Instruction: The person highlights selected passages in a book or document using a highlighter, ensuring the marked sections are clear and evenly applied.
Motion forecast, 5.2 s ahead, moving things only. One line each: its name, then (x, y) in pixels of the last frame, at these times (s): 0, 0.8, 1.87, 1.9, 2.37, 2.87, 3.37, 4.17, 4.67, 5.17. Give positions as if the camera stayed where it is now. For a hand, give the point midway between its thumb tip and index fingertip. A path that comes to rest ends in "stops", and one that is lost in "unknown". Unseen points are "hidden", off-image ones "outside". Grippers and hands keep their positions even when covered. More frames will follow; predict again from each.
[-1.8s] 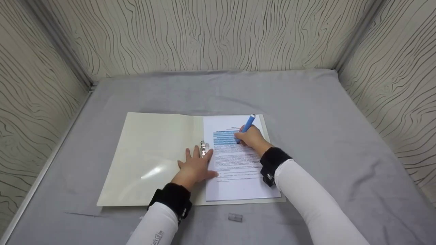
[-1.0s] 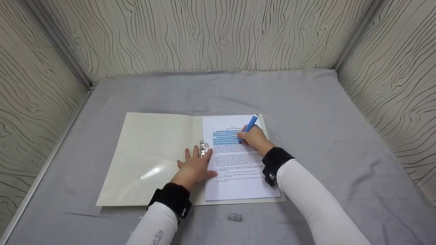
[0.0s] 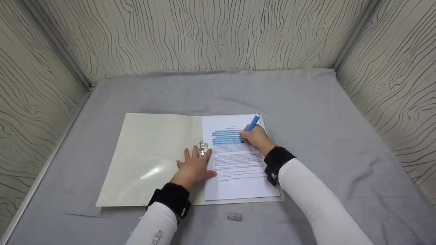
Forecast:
blue highlighter pen: (251, 127) (252, 127) (255, 127) (255, 127) (257, 127) (259, 127) (259, 127) (262, 127) (264, 127) (266, 127)
right hand: (248, 140) (249, 140) (252, 139) (252, 139) (254, 140) (254, 139) (256, 139) (258, 140) (260, 140) (262, 140)

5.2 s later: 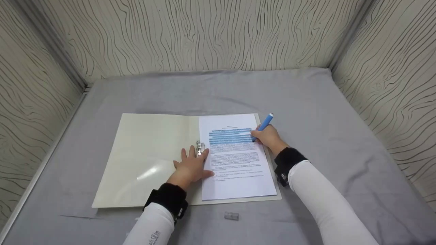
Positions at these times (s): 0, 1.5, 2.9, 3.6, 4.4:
blue highlighter pen: (263, 127) (266, 127) (217, 130) (218, 130) (221, 130)
right hand: (259, 139) (260, 139) (215, 143) (217, 143) (220, 143)

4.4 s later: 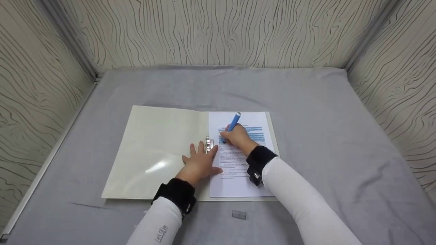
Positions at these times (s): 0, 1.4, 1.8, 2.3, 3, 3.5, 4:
blue highlighter pen: (232, 127) (236, 127) (238, 127) (240, 126) (243, 127) stops
right hand: (229, 140) (234, 140) (235, 140) (237, 139) (239, 140) (242, 140) (243, 140)

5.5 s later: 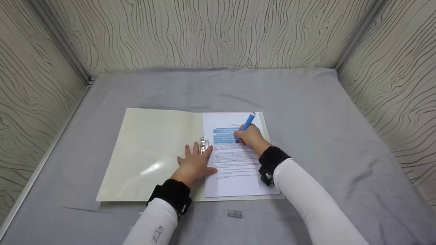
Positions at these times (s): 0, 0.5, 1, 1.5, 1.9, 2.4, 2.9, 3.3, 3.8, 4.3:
blue highlighter pen: (245, 127) (248, 126) (250, 126) (251, 126) (253, 126) (254, 126) (256, 126) (257, 126) (260, 126) (263, 126)
right hand: (243, 140) (245, 140) (247, 140) (249, 140) (250, 140) (252, 139) (254, 140) (254, 140) (256, 139) (259, 139)

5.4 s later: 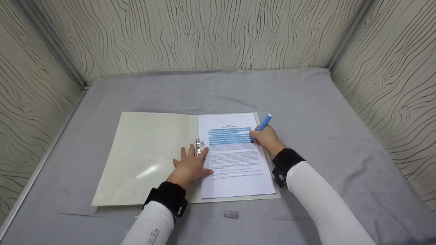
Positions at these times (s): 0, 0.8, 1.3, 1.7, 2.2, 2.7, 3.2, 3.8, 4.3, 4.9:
blue highlighter pen: (262, 127) (264, 127) (265, 127) (261, 126) (224, 130) (219, 131) (218, 131) (217, 131) (219, 131) (222, 130)
right hand: (258, 139) (261, 139) (261, 139) (255, 138) (221, 142) (216, 142) (215, 143) (215, 143) (217, 144) (220, 143)

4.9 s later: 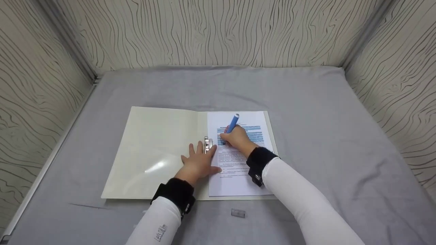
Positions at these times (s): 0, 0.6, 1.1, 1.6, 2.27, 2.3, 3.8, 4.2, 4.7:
blue highlighter pen: (231, 128) (234, 128) (236, 128) (238, 128) (241, 128) (242, 128) (249, 128) (251, 128) (254, 128)
right hand: (228, 141) (231, 141) (233, 141) (235, 141) (238, 141) (238, 141) (246, 141) (248, 141) (250, 141)

